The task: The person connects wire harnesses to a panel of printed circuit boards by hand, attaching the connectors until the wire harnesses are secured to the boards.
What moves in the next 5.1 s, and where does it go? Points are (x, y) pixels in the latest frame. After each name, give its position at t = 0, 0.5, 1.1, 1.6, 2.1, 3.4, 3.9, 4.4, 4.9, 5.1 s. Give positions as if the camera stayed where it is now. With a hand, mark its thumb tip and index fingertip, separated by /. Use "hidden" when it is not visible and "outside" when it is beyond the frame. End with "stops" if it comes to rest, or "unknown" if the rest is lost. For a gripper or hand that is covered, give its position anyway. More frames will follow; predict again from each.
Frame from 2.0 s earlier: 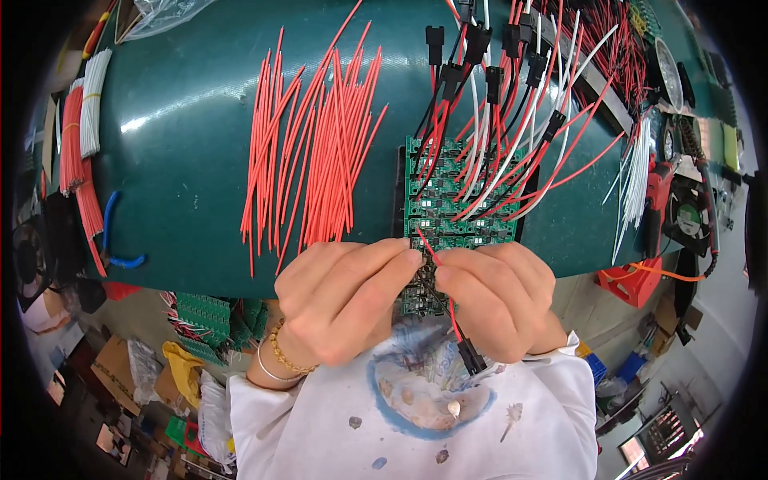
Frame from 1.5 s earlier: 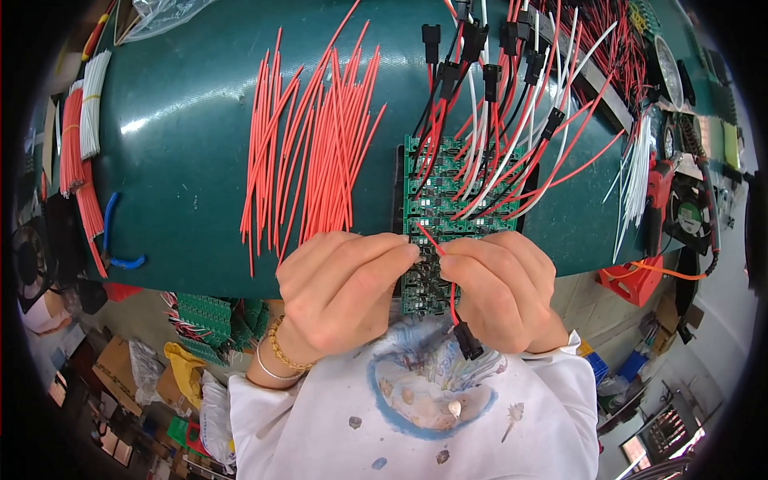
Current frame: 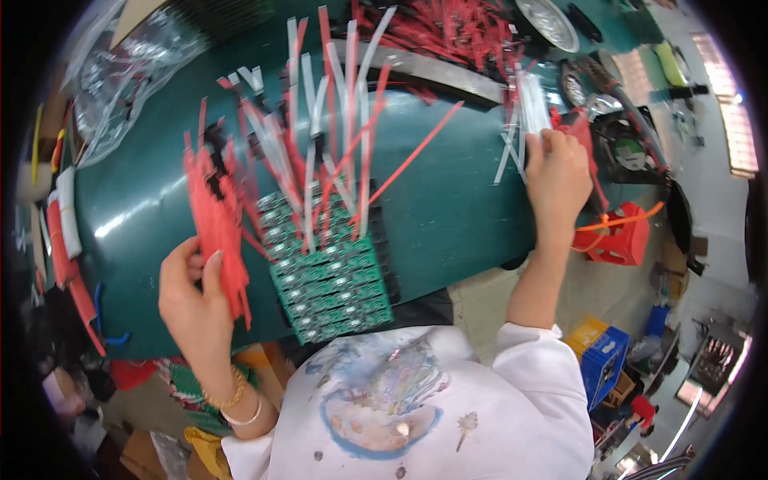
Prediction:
small bunch of red wires: hidden (199, 207) (215, 178) (107, 224) (118, 275) (282, 235) (267, 207) (349, 235) (356, 234) (364, 232)
small bunch of white wires: hidden (540, 108) (552, 110) (610, 159) (569, 156) (425, 277) (316, 175) (478, 253) (481, 262) (479, 264)
left hand: (213, 254)/(196, 241) (190, 239)/(191, 247) (194, 219)/(186, 227) (130, 241)/(125, 232) (139, 270)/(141, 262) (306, 266)/(288, 262) (295, 260)/(283, 251) (350, 262)/(329, 257) (350, 253)/(333, 251) (354, 252)/(337, 248)
right hand: (535, 138)/(547, 140) (550, 124)/(562, 129) (562, 129)/(569, 131) (612, 158)/(607, 145) (529, 173)/(530, 169) (354, 258)/(355, 252) (351, 250)/(344, 238) (400, 244)/(410, 240) (395, 242)/(400, 232) (392, 241)/(399, 231)

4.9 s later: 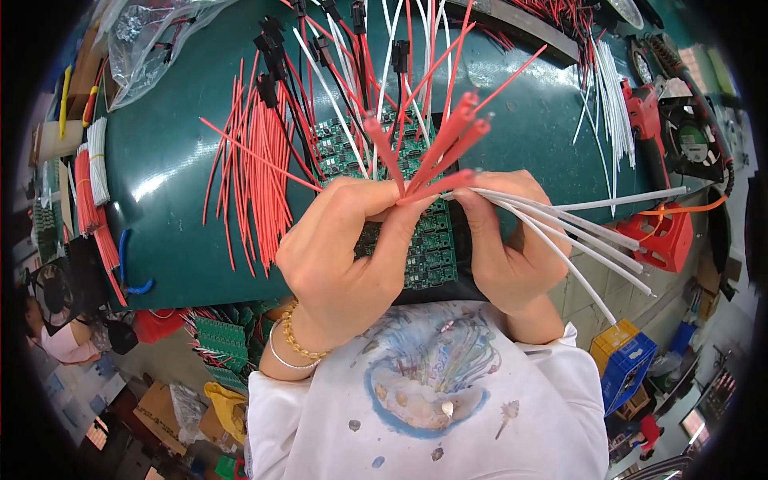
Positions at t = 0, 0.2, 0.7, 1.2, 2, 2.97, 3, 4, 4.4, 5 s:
small bunch of red wires: (422, 174) (432, 172) (468, 134) (243, 241) (386, 217) (251, 212) (257, 211) (454, 144) (260, 212) (290, 222)
small bunch of white wires: (562, 222) (559, 224) (548, 237) (554, 229) (517, 263) (362, 128) (387, 128) (531, 161) (581, 241) (504, 263)
left hand: (412, 197)/(394, 191) (416, 196)/(399, 188) (417, 193)/(408, 175) (333, 239)/(316, 228) (358, 233)/(344, 226) (344, 248)/(320, 242) (355, 250)/(330, 243) (421, 211)/(413, 202) (338, 252)/(323, 249) (352, 251)/(335, 250)
right hand: (465, 190)/(473, 176) (461, 189)/(473, 176) (463, 191)/(472, 183) (458, 186)/(469, 181) (411, 218)/(413, 209) (414, 216)/(422, 207) (420, 214)/(433, 206) (457, 199)/(471, 195) (501, 225)/(500, 205) (415, 243)/(417, 232)

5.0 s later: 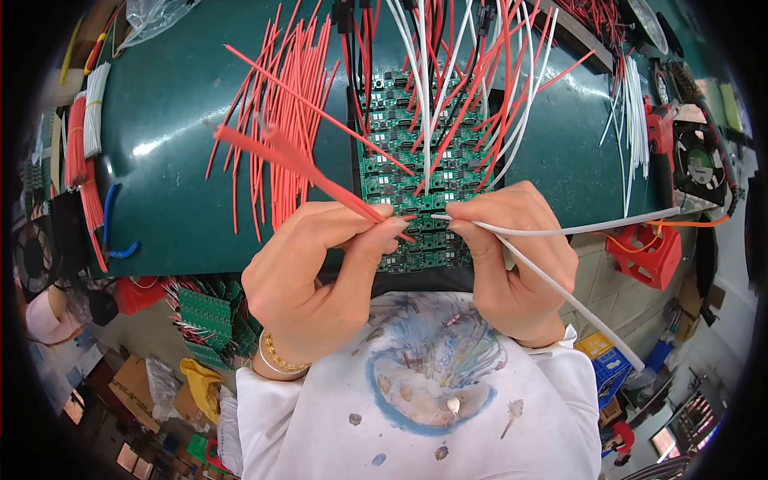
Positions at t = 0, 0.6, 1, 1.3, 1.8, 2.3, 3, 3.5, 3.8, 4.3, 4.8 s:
small bunch of red wires: (318, 180) (377, 175) (456, 240) (471, 249) (526, 231) hidden hidden hidden hidden hidden hidden
small bunch of white wires: (546, 246) (534, 205) (597, 222) (598, 244) (595, 233) hidden hidden hidden hidden hidden hidden
small bunch of red wires: hidden hidden hidden hidden hidden hidden (236, 118) (111, 151) (131, 169) (429, 152) (453, 204)
small bunch of white wires: hidden hidden hidden hidden hidden hidden (633, 101) (691, 147) (667, 177) (571, 229) (552, 251)
left hand: (385, 220)/(369, 216) (384, 213)/(379, 206) (437, 224)/(439, 204) (440, 218)/(445, 200) (460, 213)/(458, 199) (187, 162)/(183, 158) (240, 111)/(235, 122) (100, 139)/(106, 126) (159, 172)/(161, 165) (385, 241)/(372, 227) (407, 231)/(401, 222)
right hand: (452, 219)/(462, 205) (465, 214)/(467, 186) (501, 203)/(518, 197) (496, 209)/(515, 200) (484, 207)/(504, 191) (630, 173)/(638, 163) (638, 112)/(647, 125) (688, 146)/(683, 144) (644, 165)/(641, 159) (465, 241)/(486, 235) (443, 234)/(465, 230)

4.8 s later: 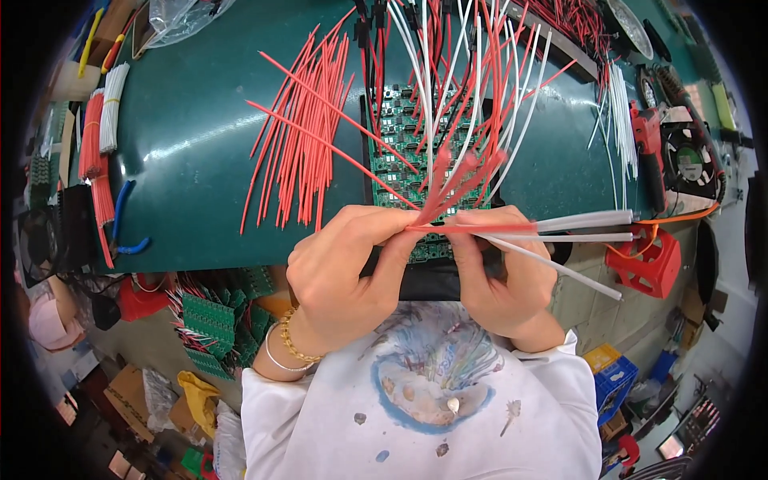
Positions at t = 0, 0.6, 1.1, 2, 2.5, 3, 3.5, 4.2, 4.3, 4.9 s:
small bunch of red wires: (454, 198) (488, 229) (276, 237) (305, 259) (527, 252) (534, 262) (543, 183) (341, 265) (335, 259) (410, 201)
small bunch of white wires: (546, 240) (534, 224) (563, 185) (566, 242) (584, 250) (574, 249) (541, 161) (513, 296) (519, 300) (483, 201)
left hand: (412, 225)/(407, 213) (409, 230)/(408, 219) (377, 235)/(368, 221) (418, 249)/(407, 231) (455, 230)/(461, 215) (452, 225)/(461, 214) (462, 229)/(463, 211) (399, 262)/(390, 247) (399, 260)/(388, 246) (407, 248)/(403, 230)
right hand: (445, 230)/(464, 223) (443, 226)/(460, 209) (471, 229)/(486, 214) (477, 225)/(495, 210) (489, 220)/(514, 209) (483, 219)/(510, 210) (495, 212)/(508, 201) (449, 240)/(464, 235) (449, 240)/(464, 234) (474, 230)/(491, 198)

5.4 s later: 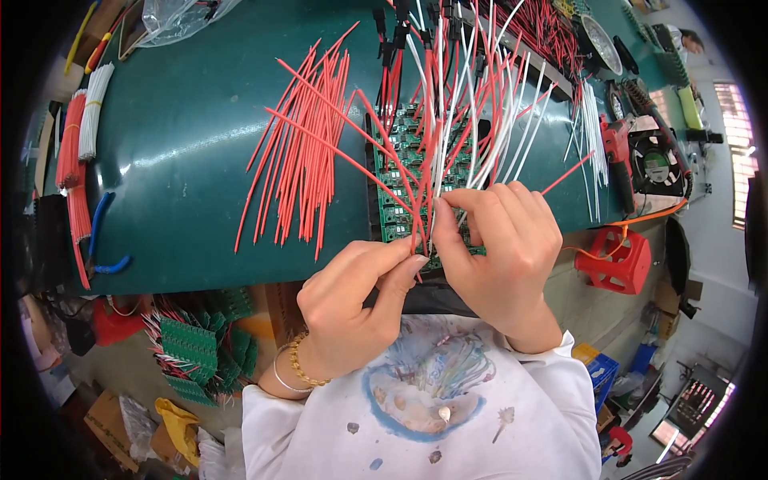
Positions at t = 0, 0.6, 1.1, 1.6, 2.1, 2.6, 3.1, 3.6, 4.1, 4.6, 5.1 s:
small bunch of red wires: (420, 198) (415, 203) (521, 306) (508, 300) (526, 296) hidden hidden hidden hidden hidden hidden
small bunch of white wires: (439, 180) (461, 171) (559, 214) (539, 207) (540, 199) hidden hidden hidden hidden hidden hidden
red and black wire harness with black connector: hidden hidden hidden hidden hidden hidden hidden hidden hidden (548, 70) (568, 261)
left hand: (412, 260)/(408, 241) (414, 262)/(407, 248) (459, 268)/(462, 252) (453, 262)/(457, 246) (466, 258)/(471, 245) (450, 244)/(447, 208) (444, 253)/(432, 204) (439, 251)/(430, 206) (435, 256)/(436, 218) (479, 271)/(495, 247) (508, 261)/(550, 227)
right hand: (449, 205)/(455, 204) (456, 204)/(463, 210) (503, 239)/(520, 241) (488, 239)/(509, 242) (484, 239)/(504, 237) (586, 88)/(586, 92) (537, 21)/(548, 32) (545, 54)/(553, 71) (580, 58)/(577, 66) (553, 67)/(555, 60) (579, 250)/(586, 247)

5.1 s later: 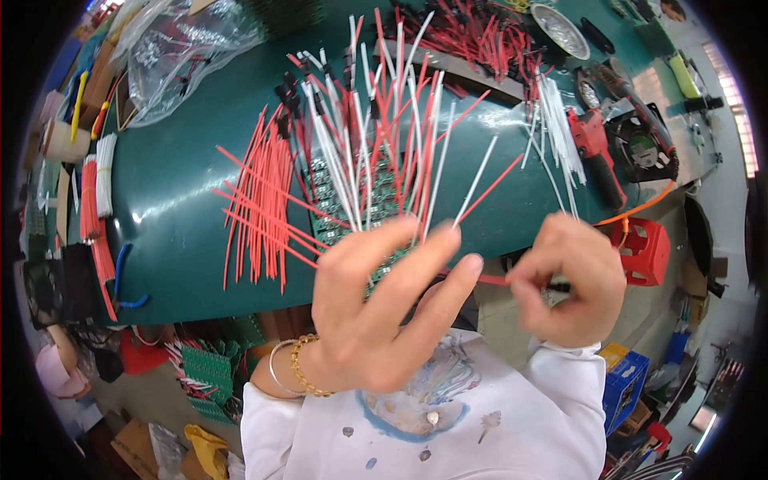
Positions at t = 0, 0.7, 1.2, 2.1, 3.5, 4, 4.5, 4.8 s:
red and black wire harness with black connector: (504, 281) (413, 206) (391, 192) (366, 150) stops
left hand: (427, 289)/(456, 254) (377, 242)/(375, 240) (357, 226)/(358, 224) (355, 220)/(345, 232) (364, 248)/(358, 247) (360, 244)/(354, 243) (354, 244)/(348, 242) (353, 247)/(350, 246)
right hand: (523, 266)/(523, 264) (422, 219)/(422, 221) (402, 211)/(404, 210) (531, 80)/(528, 75) (400, 238)/(405, 231) stops

